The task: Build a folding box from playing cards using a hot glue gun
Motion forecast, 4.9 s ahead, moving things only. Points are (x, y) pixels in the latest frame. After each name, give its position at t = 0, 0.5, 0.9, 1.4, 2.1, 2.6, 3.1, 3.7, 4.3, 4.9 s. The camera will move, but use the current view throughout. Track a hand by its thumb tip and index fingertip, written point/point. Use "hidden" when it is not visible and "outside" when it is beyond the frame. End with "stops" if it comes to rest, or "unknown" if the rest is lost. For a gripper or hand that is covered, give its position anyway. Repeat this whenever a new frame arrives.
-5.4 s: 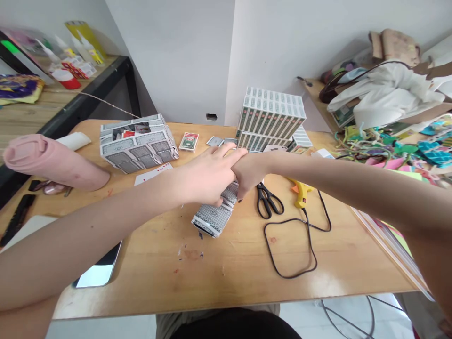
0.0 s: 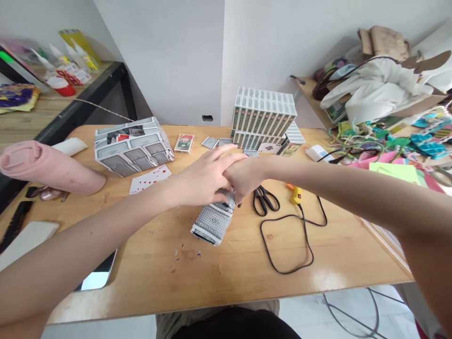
open playing-card box: (217, 214) (216, 212) (218, 214) (220, 214) (207, 191) (211, 178) (213, 176) (211, 180) (210, 183) (213, 176)
ten of diamonds card: (160, 176) (160, 176) (160, 176) (160, 176) (160, 176) (160, 176) (160, 176) (160, 176) (160, 176) (141, 187)
left hand: (227, 196)/(230, 193) (217, 191)/(224, 185) (216, 190)/(227, 191) (224, 188)/(240, 184) (203, 215)/(192, 184) (185, 196)/(187, 171) (202, 187)/(207, 166) (199, 193)/(204, 174) (184, 194)/(172, 168) (165, 190)/(168, 193)

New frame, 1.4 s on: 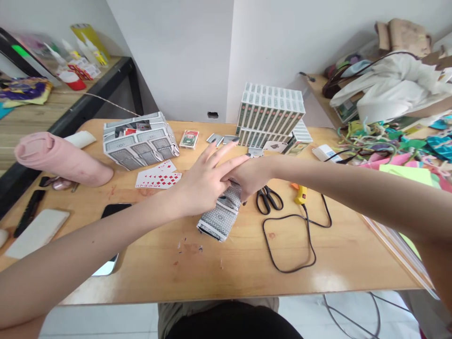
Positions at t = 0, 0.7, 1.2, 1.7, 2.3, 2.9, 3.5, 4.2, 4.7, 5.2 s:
open playing-card box: (222, 210) (211, 187) (215, 174) (217, 173) (215, 176) (214, 179) (217, 172) (217, 174) (199, 192) (201, 191)
ten of diamonds card: (165, 179) (165, 179) (165, 179) (165, 179) (165, 179) (165, 179) (148, 180) (184, 197) (230, 226) (239, 197)
left hand: (228, 184)/(244, 181) (206, 210)/(196, 179) (189, 190)/(192, 166) (206, 182)/(212, 161) (203, 188)/(208, 170) (188, 189)/(177, 162) (170, 185)/(173, 188) (168, 190)/(171, 196) (202, 230)/(208, 224) (183, 210)/(166, 202)
right hand: (243, 201)/(225, 193) (227, 186)/(209, 175) (229, 184)/(223, 157) (225, 182)/(221, 159) (226, 187)/(218, 169) (234, 191)/(231, 172) (234, 186)/(233, 162) (242, 187)/(243, 181) (237, 217)/(241, 222) (249, 193)/(246, 192)

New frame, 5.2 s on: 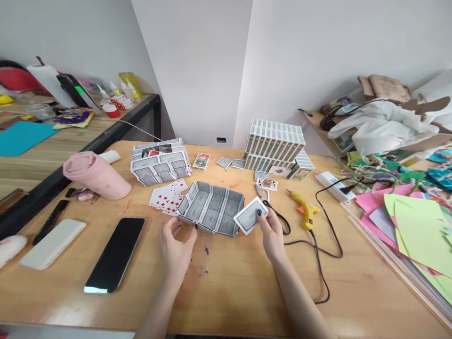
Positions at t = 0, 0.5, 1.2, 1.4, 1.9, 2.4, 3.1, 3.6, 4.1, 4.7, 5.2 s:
open playing-card box: (212, 209) (226, 197) (231, 195) (232, 195) (231, 194) (231, 194) (232, 194) (232, 195) (232, 194) stops
ten of diamonds card: (250, 216) (249, 199) (252, 198) (251, 197) (251, 198) (251, 197) (252, 198) (252, 198) (252, 198) (257, 197) (269, 205)
left hand: (194, 228)/(179, 219) (205, 210)/(196, 203) (210, 204)/(202, 196) (210, 203)/(203, 197) (209, 202)/(203, 197) (210, 202)/(202, 195) (211, 203)/(205, 195) (212, 204)/(206, 199) (210, 202)/(206, 199) (208, 205)/(204, 200) (239, 224)/(241, 208)
right hand: (258, 213)/(255, 213) (256, 198)/(255, 187) (259, 196)/(259, 186) (259, 196)/(260, 186) (259, 196)/(260, 186) (259, 197)/(260, 186) (260, 197)/(262, 186) (260, 197)/(262, 187) (261, 197)/(262, 186) (265, 199)/(265, 191) (275, 201)/(279, 206)

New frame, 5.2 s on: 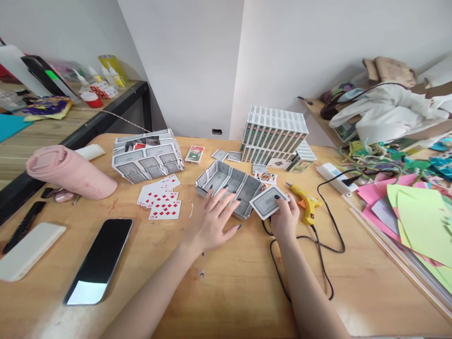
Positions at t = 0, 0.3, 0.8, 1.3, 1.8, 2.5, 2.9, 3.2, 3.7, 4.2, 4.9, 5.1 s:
open playing-card box: (230, 187) (228, 186) (225, 185) (223, 184) (240, 183) (222, 172) (215, 168) (213, 181) (201, 178) (203, 174) (209, 173) (209, 172)
ten of diamonds card: (268, 202) (276, 210) (266, 206) (230, 241) stops
left hand: (236, 223)/(237, 206) (245, 214)/(235, 214) (211, 191)/(215, 197) (189, 195)/(198, 198) (220, 198)/(218, 202) (214, 196)/(213, 196) (211, 195)/(223, 182) (213, 182)/(215, 168) (211, 187)/(214, 178) (209, 182)/(209, 173) stops
right hand: (275, 197)/(280, 202) (276, 198)/(276, 198) (262, 200)/(270, 204) (228, 239)/(232, 239) (242, 212)/(243, 199) (224, 195)/(233, 181) (218, 195)/(227, 184) (229, 184)/(232, 174) (211, 200)/(208, 183) (268, 188)/(272, 195) (302, 212)/(308, 212) (304, 212)/(310, 214)

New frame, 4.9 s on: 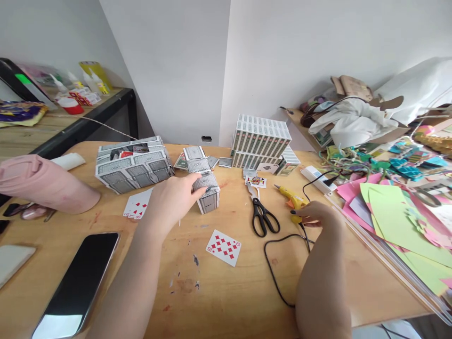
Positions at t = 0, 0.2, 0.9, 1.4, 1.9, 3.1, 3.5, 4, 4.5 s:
open playing-card box: (201, 179) (201, 178) (198, 179) (200, 179) (200, 179) (243, 181) stops
yellow hot glue gun: (292, 200) (292, 200) (292, 200) (292, 200) (295, 199) (249, 173) (238, 171) (251, 178) (241, 167)
long translucent glue stick: hidden hidden (357, 226) (343, 220) (346, 224) (310, 207) (306, 205) (313, 212) (320, 199)
left hand: (204, 187)/(201, 179) (204, 188)/(201, 182) (197, 189)/(196, 183) (202, 189)/(199, 183) (203, 189)/(200, 181) (241, 185)/(242, 183) (232, 189)/(234, 185) (237, 197)/(238, 200) (235, 182)/(237, 177)
right hand: (291, 212)/(297, 212) (293, 213)/(299, 214) (333, 212)/(336, 211) (338, 205)/(334, 207) (289, 204)/(300, 211) (280, 188)/(260, 179) (277, 188)/(261, 188) (272, 194)/(256, 198) (282, 184)/(270, 187)

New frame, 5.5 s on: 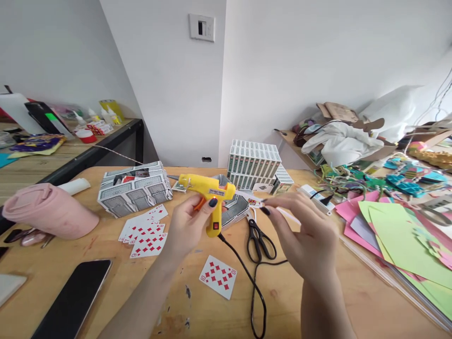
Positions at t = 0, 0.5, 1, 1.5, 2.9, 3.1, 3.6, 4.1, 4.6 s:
open playing-card box: (230, 205) (230, 205) (223, 198) (225, 202) (214, 228) (213, 228) (206, 229) (240, 238) (231, 211)
yellow hot glue gun: (210, 192) (227, 200) (276, 185) (290, 184) (293, 183) (297, 184) (296, 183) (290, 183) (299, 182)
long translucent glue stick: (290, 213) (277, 209) (358, 213) (376, 216) (381, 222) (384, 225) (380, 221) (370, 220) (378, 220)
left hand: (217, 200)/(220, 200) (232, 211)/(231, 214) (229, 221)/(229, 214) (216, 213)/(221, 214) (239, 239)/(236, 251) (233, 239)/(233, 254) (203, 214)/(202, 215) (227, 247)/(232, 243) (232, 241)/(234, 241)
right hand: (265, 211)/(259, 212) (220, 223)/(222, 215) (261, 190)/(262, 190) (273, 189)/(278, 189) (277, 188)/(279, 186) (280, 189)/(281, 186) (278, 190)/(281, 187) (274, 190)/(277, 188) (281, 188)/(284, 186)

